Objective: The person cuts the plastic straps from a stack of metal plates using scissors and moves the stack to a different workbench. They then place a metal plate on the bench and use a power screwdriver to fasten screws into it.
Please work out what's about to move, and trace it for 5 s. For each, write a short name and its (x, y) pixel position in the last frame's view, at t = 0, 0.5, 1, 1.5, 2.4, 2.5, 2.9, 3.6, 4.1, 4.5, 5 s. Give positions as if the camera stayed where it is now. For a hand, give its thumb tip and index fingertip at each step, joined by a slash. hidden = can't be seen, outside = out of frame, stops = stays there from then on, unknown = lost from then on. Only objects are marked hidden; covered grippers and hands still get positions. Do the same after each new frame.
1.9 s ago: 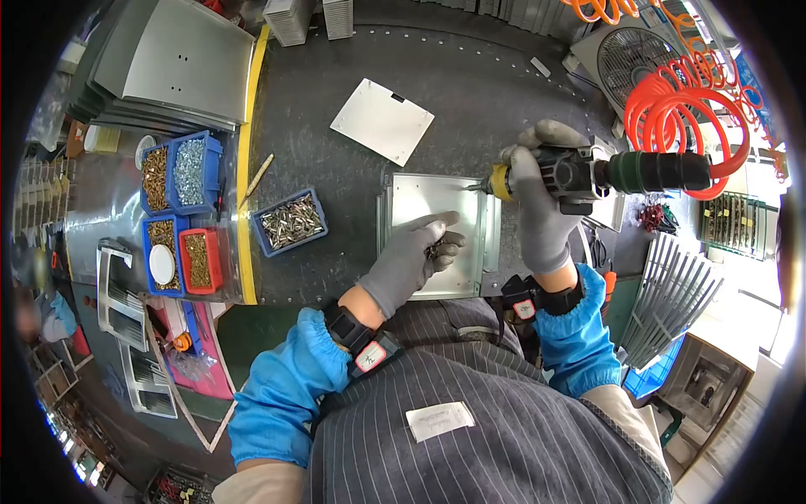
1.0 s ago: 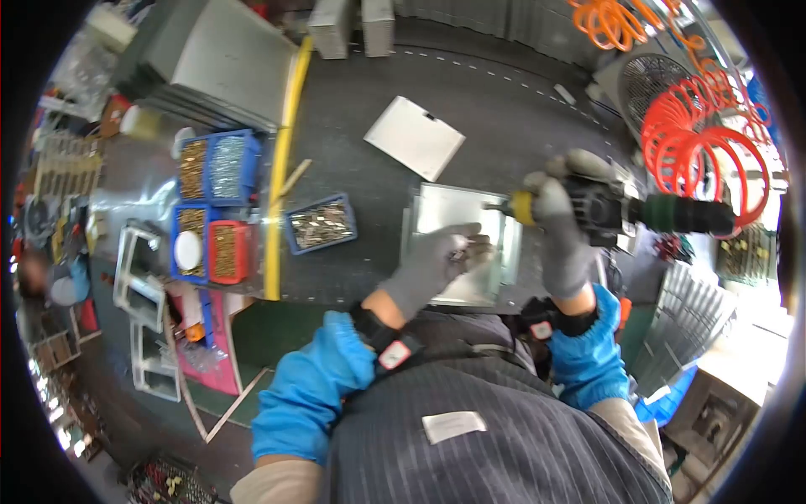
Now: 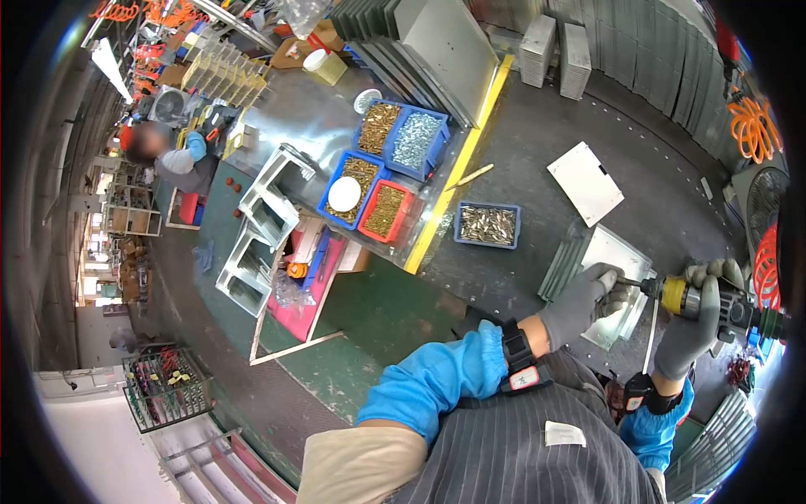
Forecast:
pneumatic power screwdriver: (720, 307) (704, 249) (679, 218) (701, 244) (702, 375) (687, 378) (659, 387) (720, 385) (712, 342) (647, 364) (632, 364)
right hand: (711, 283)/(723, 257) (668, 226)/(686, 207) (640, 206)/(657, 188) (660, 218)/(679, 200) (687, 343)/(708, 334) (667, 345)/(690, 338) (641, 344)/(664, 340) (713, 349)/(739, 339) (701, 319)/(721, 301) (614, 328)/(644, 315) (602, 330)/(628, 316)

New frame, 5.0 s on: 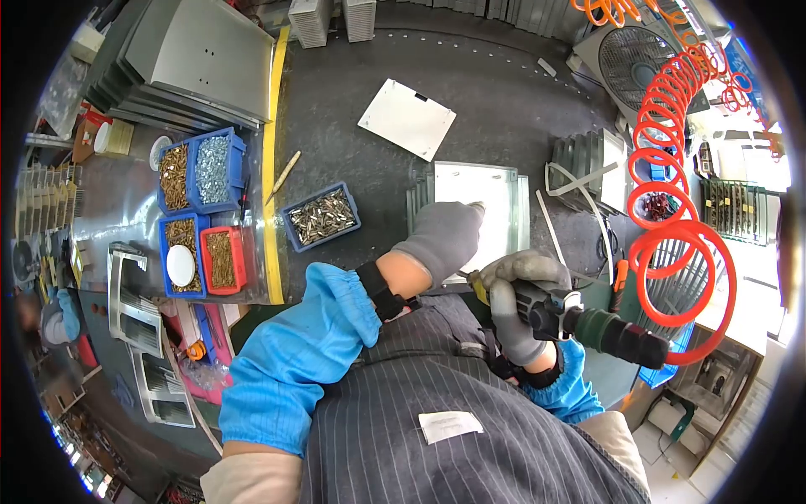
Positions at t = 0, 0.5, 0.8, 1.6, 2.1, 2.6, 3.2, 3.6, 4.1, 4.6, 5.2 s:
pneumatic power screwdriver: (552, 312) (670, 299) (682, 270) (685, 228) (696, 207) (692, 206) (643, 154) (629, 149) (669, 173) (650, 192) (578, 113)
square flanged metal plate: (474, 222) (474, 222) (474, 222) (474, 222) (506, 213) (490, 218) stops
handful of metal screws: hidden hidden hidden (521, 242) hidden hidden hidden hidden (496, 213) hidden hidden
left hand: (469, 228)/(477, 210) (465, 213)/(485, 198) (489, 221)/(503, 213) (528, 210)/(531, 221) (552, 229)/(530, 236) (463, 213)/(453, 215) (508, 196)/(514, 200) (505, 194)/(511, 198) (494, 188)/(513, 189) (461, 187)/(482, 202) (476, 212)/(491, 203)
right hand: (495, 290)/(519, 266) (630, 269)/(671, 244) (654, 248)/(685, 217) (671, 211)/(681, 185) (689, 191)/(695, 169) (673, 185)/(685, 163) (600, 135)/(616, 117) (579, 135)/(596, 114) (625, 150)/(647, 118) (608, 177)/(632, 133) (512, 109)/(529, 74)

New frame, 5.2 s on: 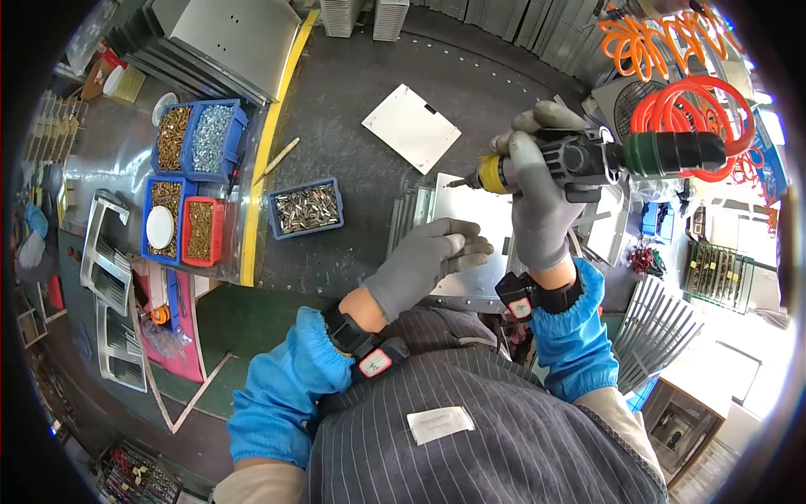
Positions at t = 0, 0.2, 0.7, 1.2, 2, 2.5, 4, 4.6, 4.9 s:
pneumatic power screwdriver: (584, 160) (574, 154) (551, 150) (642, 210) (620, 333) (612, 336) (586, 337) (533, 348) (523, 351)
left hand: (461, 236)/(478, 230) (472, 235)/(487, 231) (468, 231)/(484, 222) (469, 219)/(481, 226) (473, 258)/(492, 245) (477, 246)/(493, 232) (455, 242)/(468, 237) stops
right hand: (519, 142)/(545, 111) (511, 138)/(534, 108) (479, 138)/(499, 109) (591, 182)/(618, 138) (595, 306)/(622, 287) (582, 306)/(611, 291) (540, 308)/(580, 279) (473, 307)/(512, 282) (456, 305)/(491, 281)

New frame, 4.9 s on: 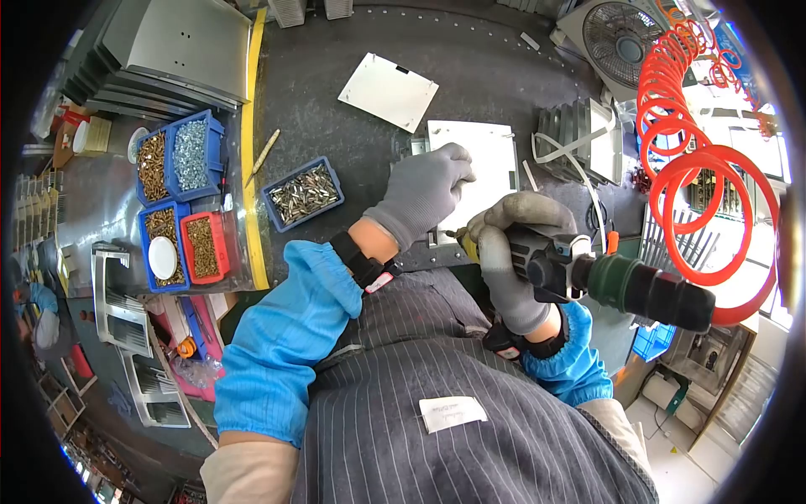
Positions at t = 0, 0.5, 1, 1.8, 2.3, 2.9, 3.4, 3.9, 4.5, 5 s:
pneumatic power screwdriver: (562, 268) (676, 251) (686, 217) (680, 190) (675, 208) (673, 198) (673, 182) (674, 187) (621, 139) (615, 152)
square flanged metal plate: (472, 180) (472, 180) (449, 95) (403, 59) stops
handful of metal screws: hidden hidden hidden hidden (301, 196) (294, 203) (468, 193) (497, 187) (469, 187) (469, 191)
left hand: (459, 184)/(468, 179) (453, 135)/(445, 117) (409, 54)/(404, 48) (325, 196)/(315, 180) (304, 191)/(304, 182) (286, 183)/(300, 181) (468, 164)/(482, 167) (493, 150)/(511, 158) (482, 162)/(491, 167) (483, 162)/(490, 171)
right hand: (480, 238)/(511, 201) (634, 222)/(673, 186) (671, 196)/(685, 174) (659, 167)/(672, 133) (658, 186)/(672, 151) (660, 179)/(670, 136) (654, 167)/(671, 123) (646, 173)/(668, 135) (583, 117)/(597, 100) (576, 132)/(589, 113)

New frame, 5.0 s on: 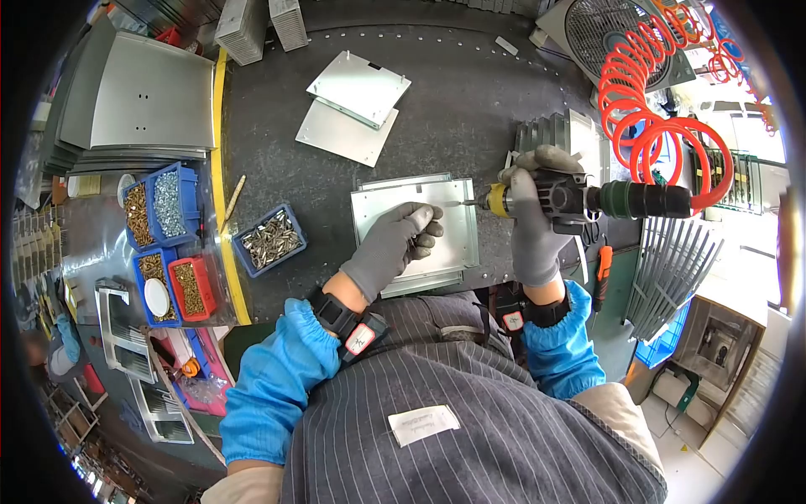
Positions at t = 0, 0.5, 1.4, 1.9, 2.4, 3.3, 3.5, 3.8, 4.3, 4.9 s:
pneumatic power screwdriver: (574, 199) (558, 206) (608, 267) (579, 278) (562, 276) (610, 273) (595, 255) (572, 217) (460, 185) (391, 215)
handful of metal screws: (413, 243) (418, 253) (426, 272) hidden hidden (414, 266) (408, 271) (405, 269) (399, 266) (403, 260)
left hand: (427, 212)/(439, 217) (427, 217)/(437, 211) (446, 237)/(458, 244) (429, 224)/(441, 221) (430, 223)/(440, 219) (422, 233)/(437, 233) (415, 236)/(435, 236) (408, 238)/(425, 231) (390, 238)/(407, 225) (393, 229)/(408, 225)
right hand: (523, 177)/(541, 151) (496, 183)/(520, 158) (582, 243)/(601, 202) (524, 250)/(552, 227) (505, 250)/(522, 230) (569, 244)/(592, 193) (554, 229)/(577, 178) (536, 199)/(547, 147) (381, 190)/(396, 141) (327, 222)/(326, 187)

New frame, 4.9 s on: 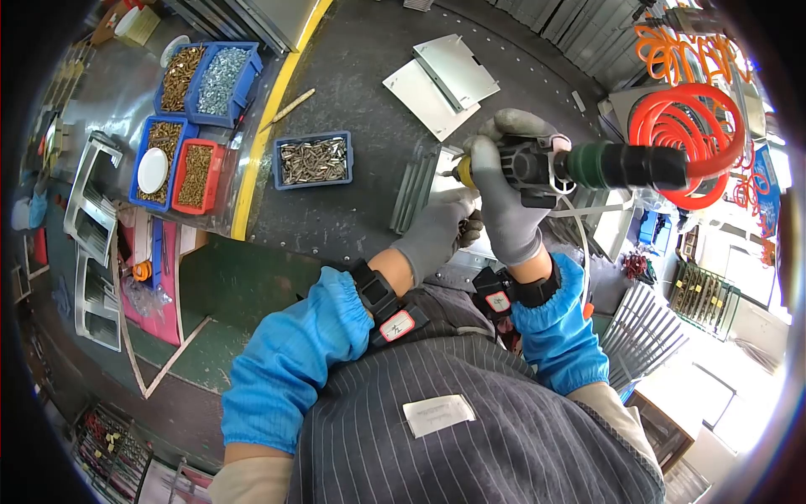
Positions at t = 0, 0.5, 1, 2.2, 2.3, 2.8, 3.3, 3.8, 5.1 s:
pneumatic power screwdriver: (548, 165) (550, 158) (654, 245) (593, 276) (569, 274) (539, 267) (531, 257) (632, 284) (668, 310)
square flanged metal plate: (476, 208) (476, 208) (476, 208) (476, 208) (476, 208) (476, 208) (476, 208) (476, 208) (520, 239)
handful of metal screws: (463, 228) (464, 230) (457, 222) hidden hidden hidden hidden (417, 214) hidden
left hand: (470, 195)/(480, 199) (471, 197)/(480, 205) (463, 198)/(483, 196) (439, 199)/(453, 204) (435, 198)/(453, 200) (427, 197)/(448, 197) (423, 198)/(448, 196) (440, 190)/(456, 198) (532, 239)/(521, 231)
right hand: (479, 145)/(503, 116) (484, 142)/(507, 115) (621, 205)/(647, 168) (545, 238)/(582, 217) (514, 234)/(552, 214) (479, 218)/(517, 197) (470, 211)/(497, 190) (596, 244)/(632, 209) (679, 295)/(686, 284)

